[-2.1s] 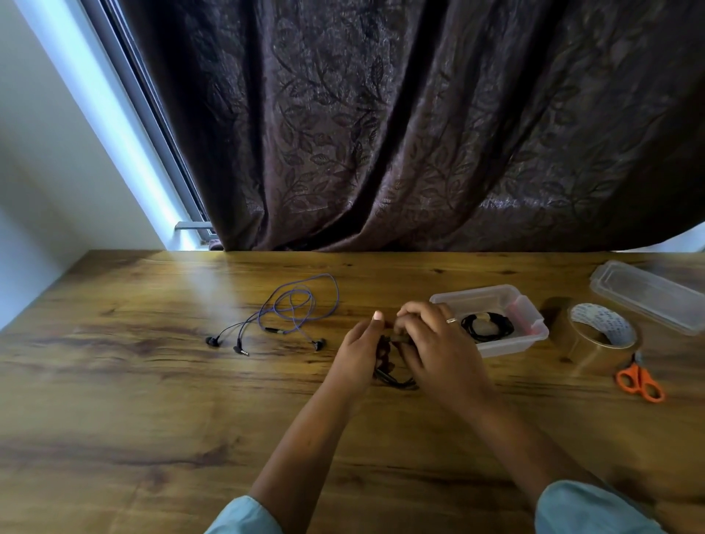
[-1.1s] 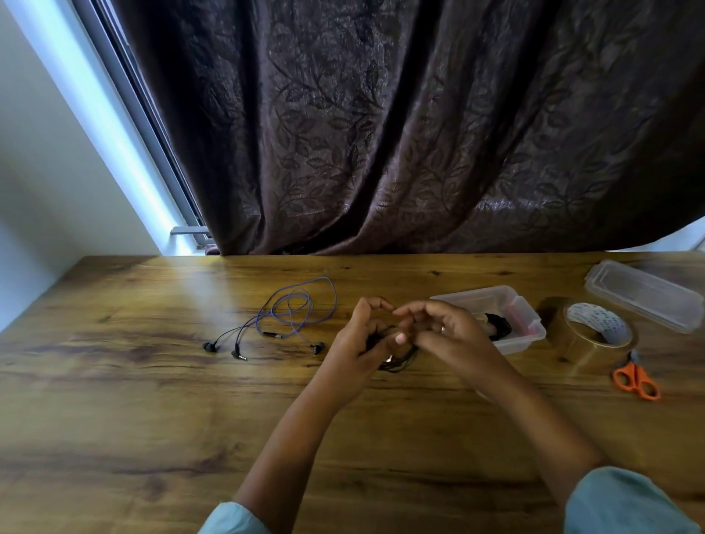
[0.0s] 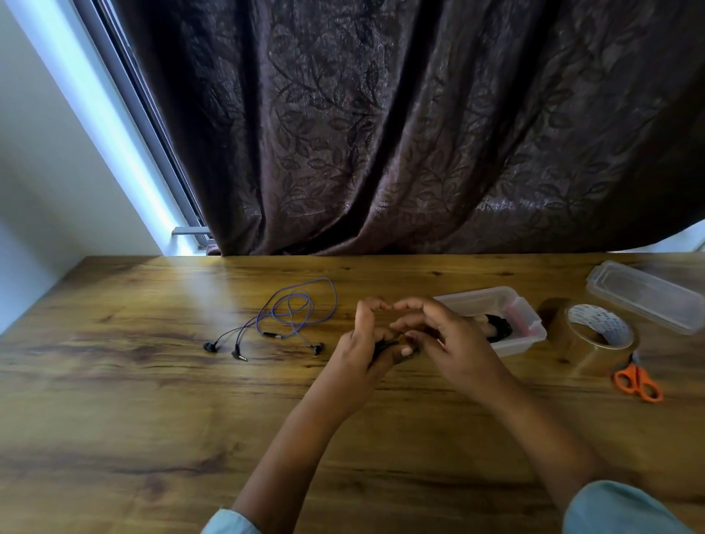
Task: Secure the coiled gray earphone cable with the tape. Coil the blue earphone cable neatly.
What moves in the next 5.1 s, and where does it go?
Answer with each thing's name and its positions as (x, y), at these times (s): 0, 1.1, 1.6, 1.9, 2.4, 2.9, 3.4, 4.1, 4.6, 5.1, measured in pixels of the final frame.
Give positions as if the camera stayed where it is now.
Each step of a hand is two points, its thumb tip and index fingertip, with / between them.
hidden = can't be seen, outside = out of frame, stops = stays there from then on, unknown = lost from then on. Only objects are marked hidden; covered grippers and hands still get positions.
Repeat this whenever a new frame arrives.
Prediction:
coiled gray earphones: (391, 344) (393, 348) (388, 351) (384, 348) (386, 349) (385, 352) (391, 360) (410, 386) (404, 386) (404, 386)
left hand: (412, 347)/(397, 311) (394, 333)/(388, 335) (387, 329)/(383, 330) (384, 324)/(379, 327) (385, 320)/(386, 325) (372, 322)/(377, 328) (371, 344)/(374, 347) (374, 386)/(381, 379) (322, 372)/(332, 365) (274, 347)/(279, 339)
right hand: (406, 330)/(390, 304) (398, 317)/(393, 309) (397, 310)/(392, 298) (387, 319)/(381, 311) (391, 313)/(381, 315) (394, 321)/(381, 330) (398, 352)/(398, 340) (430, 364)/(429, 358) (419, 337)/(415, 342) (319, 329)/(314, 316)

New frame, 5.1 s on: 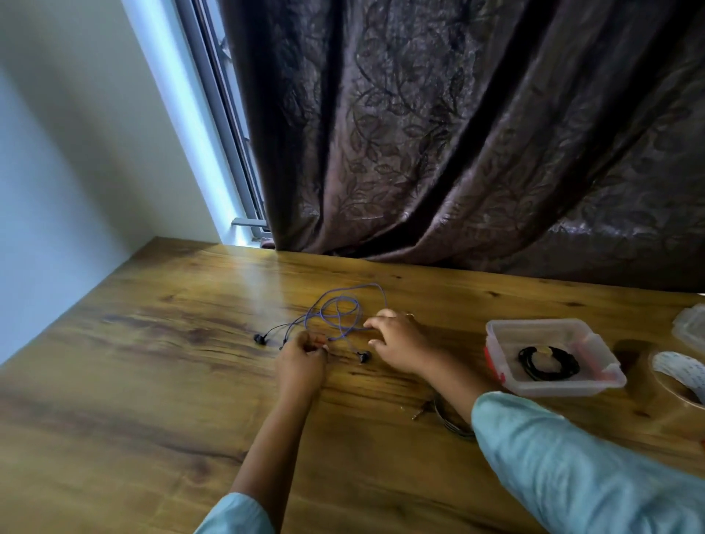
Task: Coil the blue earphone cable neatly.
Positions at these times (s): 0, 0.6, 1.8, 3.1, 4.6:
blue earphones: (336, 316) (333, 315) (340, 352) (331, 332) (387, 408)
left hand: (322, 349)/(328, 341) (335, 338)/(334, 347) (326, 374)/(311, 374) (223, 345)/(235, 345) (399, 314)/(396, 310)
right hand: (368, 337)/(363, 323) (350, 395)/(336, 398) (367, 385)/(343, 374) (398, 313)/(404, 337) (385, 324)/(364, 322)

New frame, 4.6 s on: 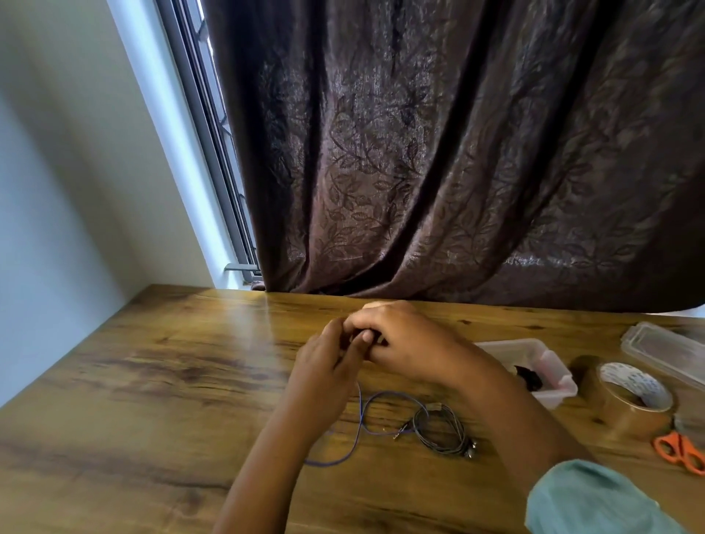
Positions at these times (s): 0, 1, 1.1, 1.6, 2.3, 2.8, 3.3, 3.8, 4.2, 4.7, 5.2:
blue earphones: (362, 413) (348, 393) (344, 407) (339, 429) (339, 424) (314, 388) (310, 387) (274, 402) (294, 422) stops
left hand: (368, 331)/(367, 329) (237, 355)/(250, 373) (273, 391)/(273, 405) (318, 339)/(338, 366) (319, 350)/(326, 360) (293, 357)/(289, 379) (309, 349)/(294, 379) (355, 335)/(366, 359) (299, 368)/(300, 390) (296, 356)/(296, 370) (302, 374)/(308, 381)
right hand: (359, 342)/(342, 341) (345, 355)/(349, 369) (332, 357)/(335, 371) (322, 367)/(323, 373) (337, 363)/(338, 374) (349, 352)/(355, 362) (356, 340)/(366, 356) (342, 334)/(349, 348) (370, 330)/(380, 344) (353, 329)/(363, 339) (354, 349)/(357, 352)

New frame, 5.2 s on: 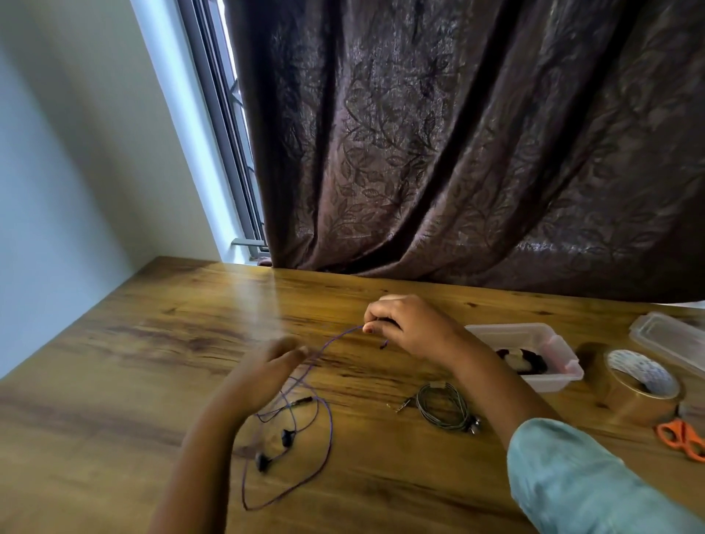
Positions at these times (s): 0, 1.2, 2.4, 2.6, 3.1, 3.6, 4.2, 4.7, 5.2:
blue earphones: (300, 396) (326, 414) (347, 349) (340, 369) (417, 375) (360, 343) (376, 335) (354, 338) (375, 330)
left hand: (309, 347)/(315, 353) (363, 332)/(355, 284) (309, 280)/(326, 291) (311, 290)/(326, 301) (409, 381)/(439, 390) (348, 315)/(364, 285) (382, 321)/(413, 330) (349, 307)/(378, 316) (331, 280)/(411, 296)
right hand: (362, 325)/(366, 328) (392, 300)/(372, 301) (358, 357)/(352, 369) (372, 391)/(372, 405) (449, 328)/(439, 330) (377, 389)/(374, 410) (388, 318)/(387, 330) (388, 340)/(385, 358) (387, 321)/(371, 330)

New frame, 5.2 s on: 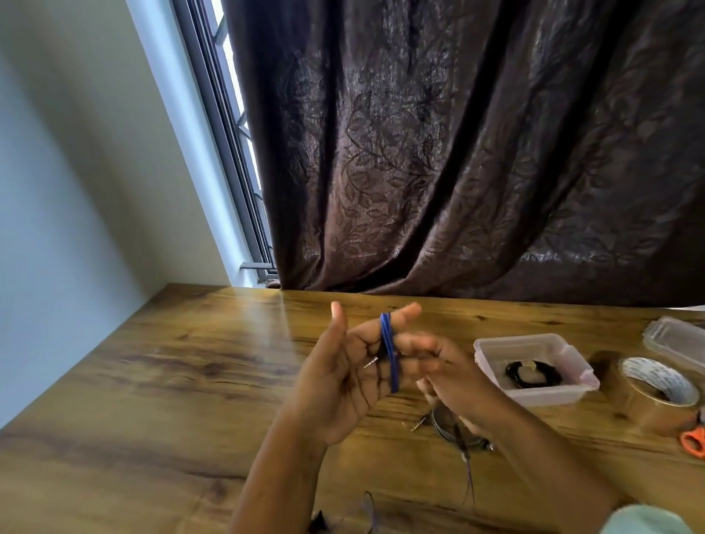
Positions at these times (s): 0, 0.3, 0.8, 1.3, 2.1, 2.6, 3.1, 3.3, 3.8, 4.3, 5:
blue earphones: (389, 350) (370, 338) (415, 387) (408, 356) (408, 373) (392, 348) (380, 333) (385, 339) (413, 371) (416, 395) (423, 396)
left hand: (344, 304)/(422, 315) (328, 301)/(380, 296) (388, 329)/(441, 378) (340, 305)/(434, 319) (400, 340)/(428, 359) (392, 322)/(423, 313) (364, 319)/(380, 292) (374, 328)/(384, 298) (403, 353)/(424, 347) (422, 365)/(427, 382) (410, 362)/(426, 366)
right hand: (399, 340)/(384, 350) (387, 392)/(387, 417) (416, 332)/(420, 339) (416, 330)/(407, 345) (432, 357)/(436, 371) (403, 321)/(392, 335) (401, 370)/(380, 353) (411, 379)/(399, 380) (398, 354)/(398, 345) (406, 366)/(388, 360) (405, 367)/(406, 360)

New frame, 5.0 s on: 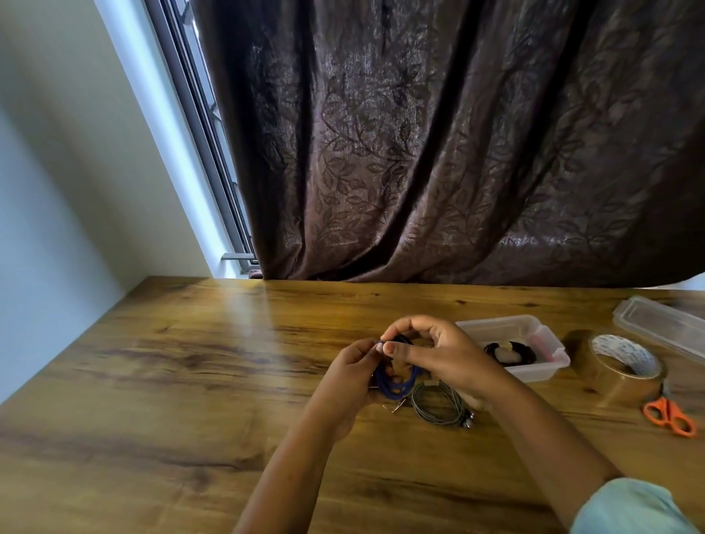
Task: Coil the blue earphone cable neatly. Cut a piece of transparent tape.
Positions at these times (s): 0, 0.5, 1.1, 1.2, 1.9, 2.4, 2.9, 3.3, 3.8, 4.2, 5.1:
blue earphones: (395, 375) (422, 394) (530, 439) (555, 450) (591, 451) (625, 459) stops
roll of brown tape: (620, 369) (620, 369) (620, 369) (620, 369) (628, 361) (613, 367) (638, 394) (642, 398) (642, 410) (644, 409) (659, 414)
orange-handled scissors: (668, 412) (668, 412) (668, 412) (668, 412) (668, 412) (668, 412) (668, 412) (668, 412) (668, 412) (673, 425) outside
left hand: (386, 345)/(402, 348) (408, 362)/(413, 361) (507, 414)/(517, 418) (530, 424)/(539, 426) (552, 419)/(554, 410) (619, 385)/(610, 364) (654, 366)/(650, 370) (654, 346)/(637, 350) (656, 354)/(650, 357) (658, 352)/(656, 356) (675, 357)/(683, 363)
right hand: (379, 348)/(381, 342) (425, 373)/(402, 355) (524, 431)/(515, 423) (545, 439)/(544, 439) (612, 386)/(607, 355) (631, 382)/(618, 366) (661, 401)/(650, 391) (669, 394)/(657, 386) (678, 399)/(661, 395) outside/(696, 393) outside

